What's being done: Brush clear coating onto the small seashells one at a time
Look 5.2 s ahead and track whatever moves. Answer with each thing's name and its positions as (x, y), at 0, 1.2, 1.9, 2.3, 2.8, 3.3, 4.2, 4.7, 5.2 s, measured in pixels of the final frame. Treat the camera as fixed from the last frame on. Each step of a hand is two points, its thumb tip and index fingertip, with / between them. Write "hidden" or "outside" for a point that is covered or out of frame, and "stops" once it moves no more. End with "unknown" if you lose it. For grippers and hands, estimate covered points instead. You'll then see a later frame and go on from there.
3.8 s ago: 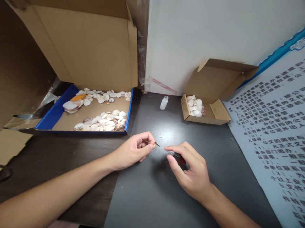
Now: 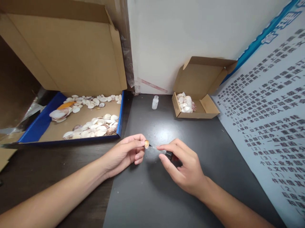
left hand: (149, 142)/(145, 146) (146, 143)/(144, 147) (150, 146)/(145, 149) (151, 146)/(146, 150) stops

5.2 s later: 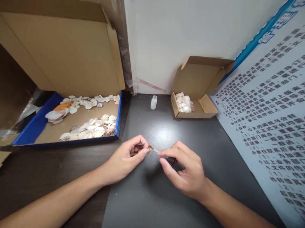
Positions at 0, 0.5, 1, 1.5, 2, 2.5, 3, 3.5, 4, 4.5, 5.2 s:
right hand: (162, 157)/(158, 156) (161, 162)/(156, 160) (162, 154)/(159, 153) (162, 155)/(159, 154) (162, 156)/(157, 155) (161, 161)/(157, 159) (162, 155)/(158, 153) (162, 154)/(158, 152) (161, 156)/(157, 153) (160, 160)/(156, 157) (159, 163)/(155, 159)

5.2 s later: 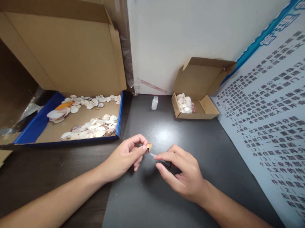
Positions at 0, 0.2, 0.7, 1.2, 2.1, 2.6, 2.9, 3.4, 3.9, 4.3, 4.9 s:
small coating brush with black cap handle: (163, 162) (166, 157) (165, 160) (164, 161) (165, 159) (166, 161) (165, 156) (166, 158) (165, 152) (166, 154) (162, 152)
right hand: (160, 163)/(155, 160) (162, 157)/(158, 156) (161, 163)/(156, 158) (161, 161)/(156, 159) (162, 161)/(157, 158) (163, 163)/(158, 160) (161, 158)/(157, 154) (162, 159)/(157, 156) (162, 155)/(157, 152) (161, 156)/(157, 152) (159, 154)/(154, 151)

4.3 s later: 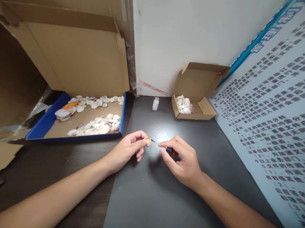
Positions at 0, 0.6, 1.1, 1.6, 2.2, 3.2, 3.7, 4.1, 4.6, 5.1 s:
small orange seashell: (148, 142) (148, 140) (141, 137) (144, 139) (143, 139) (146, 143) stops
small coating brush with black cap handle: (166, 149) (163, 148) (156, 146) (157, 151) (159, 149) (162, 150) (161, 149) (160, 153) (162, 149) (159, 153)
left hand: (150, 140)/(147, 145) (151, 138)/(147, 142) (143, 136)/(143, 139) (144, 138)/(144, 141) (146, 140)/(144, 142) (149, 142)/(144, 146) (148, 142)/(144, 145) (149, 142)/(144, 145) stops
right hand: (162, 151)/(158, 148) (160, 149)/(155, 147) (151, 148)/(146, 145) (153, 153)/(148, 148) (154, 151)/(150, 147) (157, 153)/(153, 150) (155, 151)/(152, 150) (154, 155)/(151, 152) (156, 153)/(154, 154) (154, 155)/(152, 156)

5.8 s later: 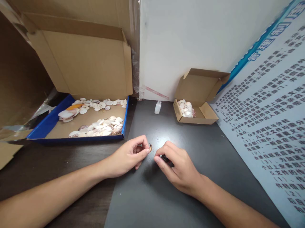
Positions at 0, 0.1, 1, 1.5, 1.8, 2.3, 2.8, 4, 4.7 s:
left hand: (155, 149)/(146, 153) (155, 150)/(146, 154) (153, 151)/(146, 155) (154, 150)/(146, 153) (150, 143)/(143, 146) (151, 145)/(146, 148) (149, 146)/(144, 148) (152, 148)/(144, 149) (154, 148)/(146, 152)
right hand: (157, 157)/(156, 161) (156, 157)/(156, 161) (154, 161)/(156, 166) (158, 155)/(160, 161) (158, 157)/(160, 164) (156, 162)/(157, 168) (156, 163)/(157, 170) (159, 156)/(160, 163) (159, 156)/(161, 163)

